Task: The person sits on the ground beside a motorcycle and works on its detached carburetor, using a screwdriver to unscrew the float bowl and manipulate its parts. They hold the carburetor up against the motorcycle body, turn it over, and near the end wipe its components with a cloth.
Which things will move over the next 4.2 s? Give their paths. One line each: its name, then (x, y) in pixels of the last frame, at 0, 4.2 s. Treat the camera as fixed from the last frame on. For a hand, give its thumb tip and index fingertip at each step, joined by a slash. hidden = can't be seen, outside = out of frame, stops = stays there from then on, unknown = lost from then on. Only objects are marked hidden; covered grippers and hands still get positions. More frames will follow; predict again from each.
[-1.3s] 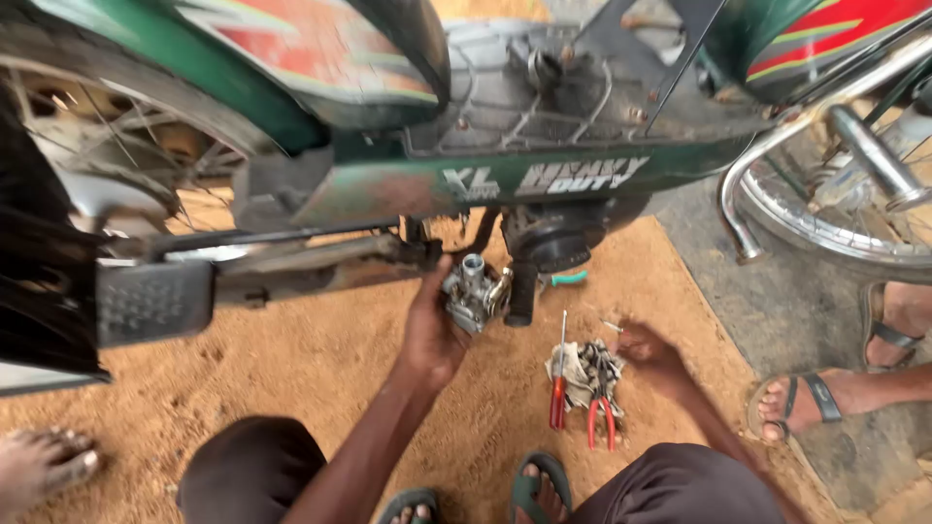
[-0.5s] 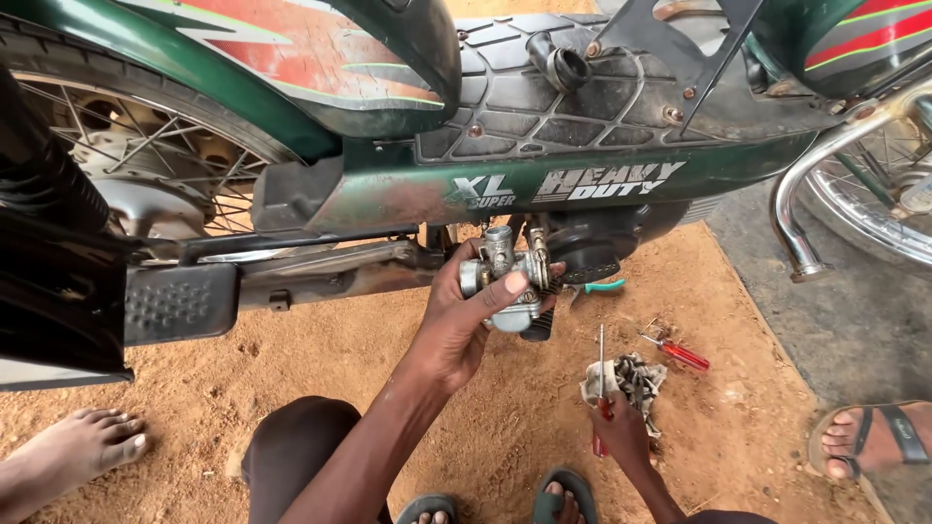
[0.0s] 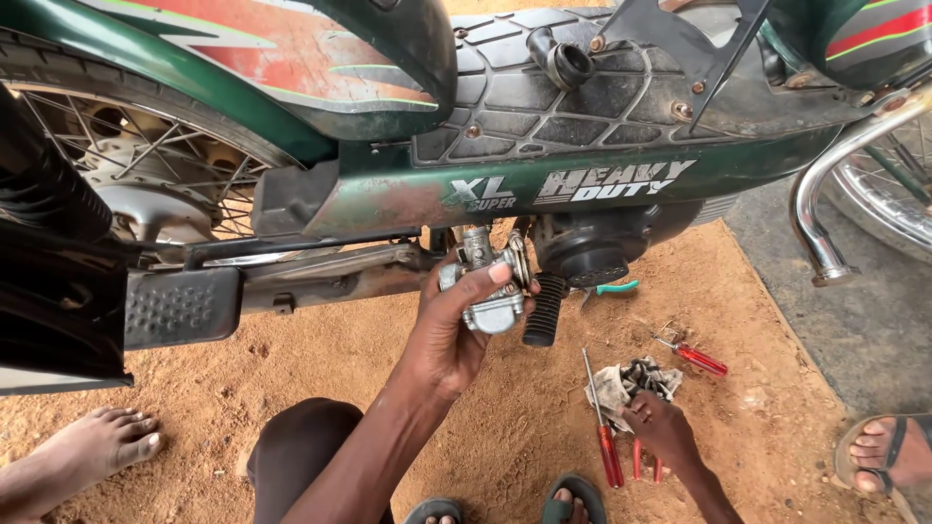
silver metal carburetor: (488, 281) (515, 249)
left hand: (500, 272)/(493, 250) (519, 221)/(503, 166)

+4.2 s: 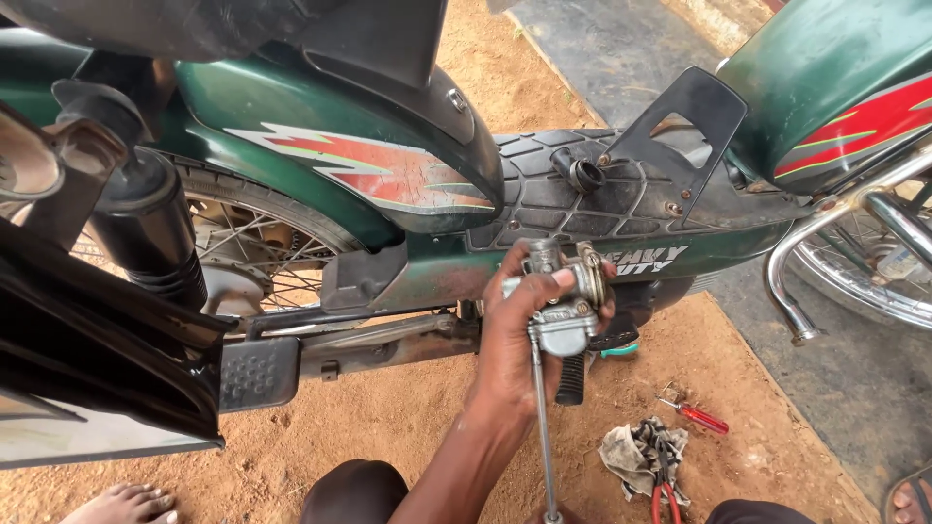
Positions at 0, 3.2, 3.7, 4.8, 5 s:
silver metal carburetor: (558, 301) (506, 330) (512, 333) (503, 327) (505, 326)
left hand: (565, 279)/(538, 236) (548, 294)/(506, 302) (552, 290)/(509, 306) (543, 278)/(504, 303) (544, 276)/(504, 301)

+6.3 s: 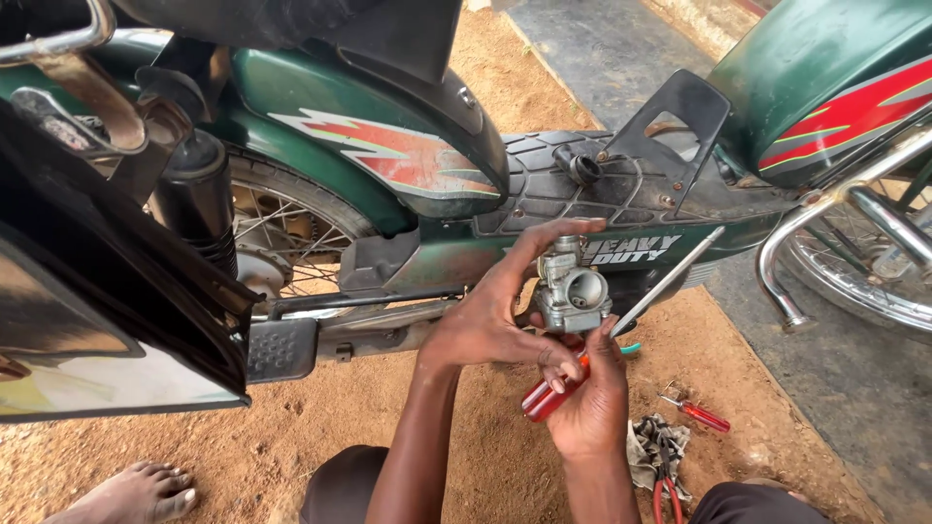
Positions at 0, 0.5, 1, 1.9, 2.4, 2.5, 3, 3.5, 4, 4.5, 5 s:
silver metal carburetor: (571, 287) (553, 278) (519, 266) (521, 283) (523, 274) (526, 274) (513, 275) (501, 287) (518, 285) (503, 285) (514, 286)
long red-handled screwdriver: (619, 326) (591, 318) (580, 372) (536, 437) (543, 433) (545, 436) (535, 438) (522, 442) (522, 443) (516, 442) (522, 432)
left hand: (571, 386)/(580, 223) (532, 298)/(539, 189) (519, 237)/(509, 208) (537, 254)/(506, 231) (542, 236)/(519, 213) (543, 236)/(523, 200) (514, 235)/(497, 215) (501, 247)/(494, 236) (522, 249)/(511, 236) (509, 246)/(495, 235) (528, 247)/(512, 242)
right hand: (604, 329)/(576, 315) (592, 322)/(557, 311) (560, 383)/(559, 358) (558, 474)/(541, 431) (559, 461)/(550, 419) (568, 461)/(546, 420) (550, 474)/(543, 431) (546, 465)/(514, 469) (538, 474)/(513, 475) (541, 470)/(518, 463) (527, 460)/(532, 435)

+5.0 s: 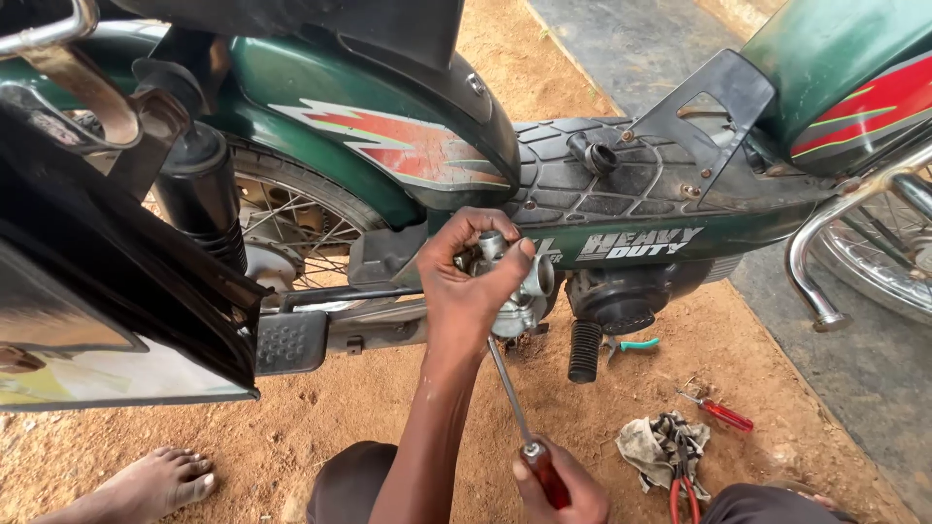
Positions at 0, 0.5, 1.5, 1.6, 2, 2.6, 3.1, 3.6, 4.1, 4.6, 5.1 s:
silver metal carburetor: (514, 285) (520, 288) (580, 283) (582, 286) (571, 281) (514, 270) (508, 275) (510, 277) (528, 287) stops
long red-handled screwdriver: (526, 432) (549, 416) (659, 310) (655, 312) (641, 310) (546, 432) (546, 422) (556, 428) (569, 432) stops
left hand: (529, 245)/(513, 239) (533, 251)/(521, 241) (582, 369)/(586, 220) (580, 360)/(590, 222) (580, 337)/(592, 239) (542, 301)/(532, 221) (542, 312)/(529, 225) (547, 314)/(529, 230) (551, 324)/(541, 232) stops
right hand: (530, 461)/(537, 435) (543, 438)/(566, 420) (615, 324)/(594, 305) (611, 325)/(594, 301) (586, 325)/(577, 303) (547, 486)/(549, 444) (557, 471)/(549, 430) (571, 468)/(555, 432) (584, 463)/(554, 465) (589, 460)/(555, 469) (590, 462)/(558, 472)

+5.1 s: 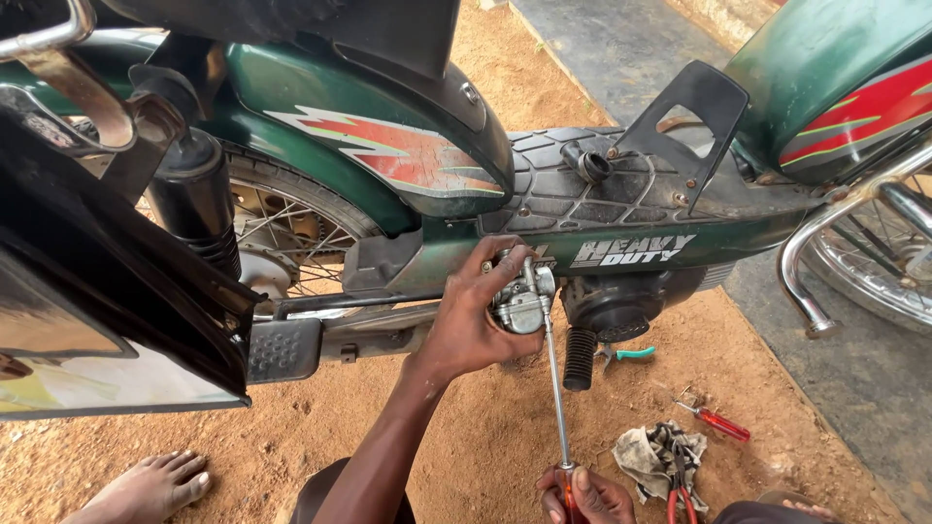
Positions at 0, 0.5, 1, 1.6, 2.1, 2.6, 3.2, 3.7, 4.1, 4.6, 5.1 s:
silver metal carburetor: (521, 295) (519, 296) (524, 299) (560, 311) (546, 302) (512, 294) (475, 295) (481, 292) (502, 301) (504, 300) (517, 311)
long red-handled screwdriver: (564, 441) (564, 435) (611, 381) (618, 325) (601, 313) (578, 333) (486, 447) (492, 443) (503, 449) (502, 451) (508, 461)
left hand: (539, 335)/(533, 244) (535, 333)/(531, 244) (538, 335)/(538, 249) (554, 385)/(542, 228) (539, 319)/(570, 254) (533, 286)/(526, 262) (484, 297)/(501, 266) (485, 292)/(504, 262) (508, 303)/(526, 263) (512, 294)/(518, 253) (518, 312)/(541, 273)
right hand: (581, 469)/(550, 480) (559, 464)/(556, 467) (549, 401)/(563, 383) (588, 346)/(580, 332) (587, 332)/(559, 316) (564, 348)/(551, 341) (495, 493)/(494, 450) (506, 488)/(501, 446) (513, 484)/(495, 465) (511, 483)/(502, 466) (527, 487)/(492, 498)

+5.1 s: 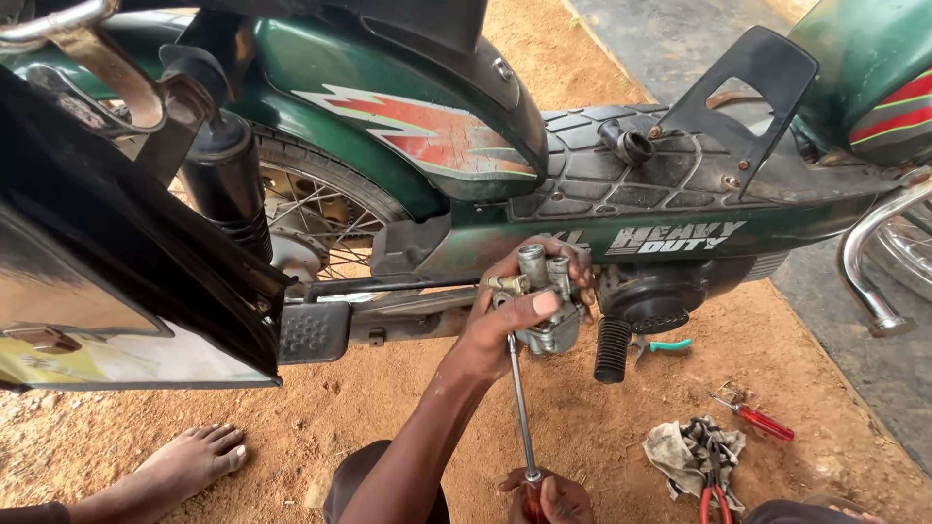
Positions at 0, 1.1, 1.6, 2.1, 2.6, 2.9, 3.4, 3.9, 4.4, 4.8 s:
silver metal carburetor: (542, 300) (530, 289) (528, 294) (536, 298) (531, 296) (540, 298) (541, 279) (496, 264) stops
long red-handled screwdriver: (529, 450) (526, 446) (535, 443) (544, 434) (621, 350) (624, 339) (628, 332) (579, 370) (516, 422) (514, 423)
left hand: (544, 301)/(569, 260) (549, 299)/(555, 250) (541, 296)/(547, 249) (558, 307)/(557, 261) (559, 306)/(558, 264) (548, 311)/(545, 233) (561, 317)/(549, 224) (482, 253)/(487, 216) stops
right hand: (548, 477)/(513, 486) (555, 467)/(527, 463) (546, 473)/(535, 461) (533, 449)/(559, 447) (547, 356)/(574, 324) (548, 347)/(569, 317) (550, 335)/(561, 313) (543, 390)/(559, 352) (522, 462)/(523, 417) (520, 464)/(518, 419)

